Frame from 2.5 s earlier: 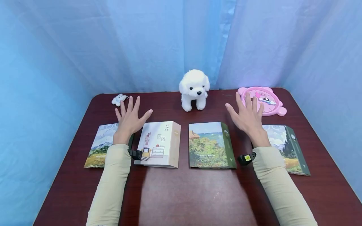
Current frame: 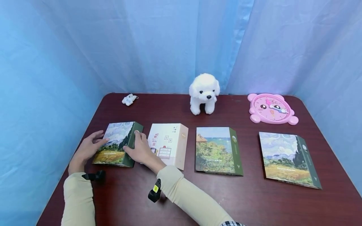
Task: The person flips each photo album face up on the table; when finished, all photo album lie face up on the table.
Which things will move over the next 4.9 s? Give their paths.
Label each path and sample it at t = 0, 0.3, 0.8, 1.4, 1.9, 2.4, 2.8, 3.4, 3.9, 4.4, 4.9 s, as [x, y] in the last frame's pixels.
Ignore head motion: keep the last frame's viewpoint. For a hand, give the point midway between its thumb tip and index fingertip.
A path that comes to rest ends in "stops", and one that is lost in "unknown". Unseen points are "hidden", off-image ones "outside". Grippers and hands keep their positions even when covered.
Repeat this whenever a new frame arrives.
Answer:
green photo album with wheat field and cypress cover: [118, 144] [118, 144] [117, 143] [121, 137] [125, 135] [118, 135] [113, 135] [104, 137] [105, 142] stops
left hand: [110, 133] [113, 135] [114, 136] [120, 131] [124, 126] [117, 122] [109, 123] [98, 127] [98, 134] [95, 135] [95, 128]
right hand: [134, 137] [134, 138] [134, 137] [133, 130] [136, 125] [128, 123] [124, 127] [118, 140] [120, 143] [119, 145] [125, 133]

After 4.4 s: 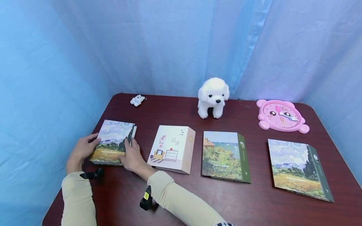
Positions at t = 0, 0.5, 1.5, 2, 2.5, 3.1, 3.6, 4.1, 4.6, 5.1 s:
cream photo album with furniture illustration: [173, 149] [173, 149] [173, 149] [172, 149] [174, 148] [177, 144] [181, 143] [183, 140] [168, 139] [161, 141]
left hand: [104, 134] [103, 127] [151, 130] [162, 139] [166, 140] [173, 138] [180, 133] [181, 125] [169, 123] [160, 124]
right hand: [126, 145] [133, 134] [189, 127] [189, 139] [190, 138] [191, 132] [195, 131] [193, 125] [178, 124] [172, 132]

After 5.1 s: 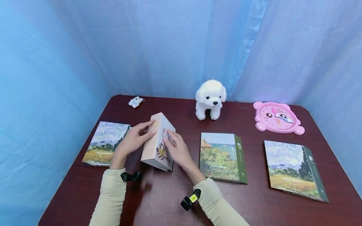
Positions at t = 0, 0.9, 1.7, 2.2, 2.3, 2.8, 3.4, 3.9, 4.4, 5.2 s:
cream photo album with furniture illustration: [158, 142] [153, 146] [149, 147] stops
green photo album with seaside cottage cover: [222, 158] [222, 158] [222, 158] [222, 158] [222, 158] [222, 158] [223, 157] [225, 155] [228, 151] [223, 149]
left hand: [158, 126] [146, 132] [141, 133] [159, 130] [166, 131] [197, 143] [209, 150] [213, 150] [221, 147] [217, 139]
right hand: [169, 133] [166, 141] [167, 141] [190, 130] [198, 129] [233, 137] [239, 146] [242, 143] [243, 139] [234, 135]

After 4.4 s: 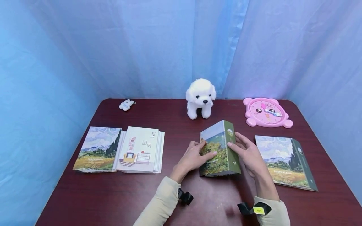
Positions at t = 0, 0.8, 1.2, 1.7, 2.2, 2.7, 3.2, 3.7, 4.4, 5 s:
green photo album with seaside cottage cover: [220, 148] [215, 146] [204, 145] [193, 146] [187, 148] [187, 150] [186, 151] stops
left hand: [213, 144] [209, 137] [201, 130] [191, 131] [182, 134] [178, 139] [176, 142] [173, 141] [192, 136] [231, 144]
right hand: [234, 136] [225, 132] [213, 131] [203, 137] [200, 143] [199, 144] [199, 145] [198, 146] [225, 142] [278, 151]

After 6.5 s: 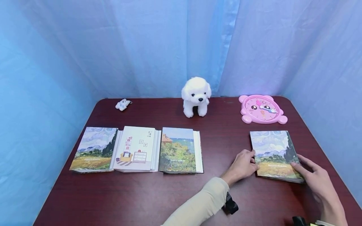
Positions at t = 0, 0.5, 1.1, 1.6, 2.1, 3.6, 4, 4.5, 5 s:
green photo album with wheat field and cypress cover: [275, 156] [275, 154] [274, 151] [273, 148] [269, 145] [237, 146] [232, 149] [231, 151] [227, 152]
left hand: [259, 157] [258, 162] [257, 162] [260, 153] [262, 144] [233, 138] [223, 142] [219, 144] [213, 145]

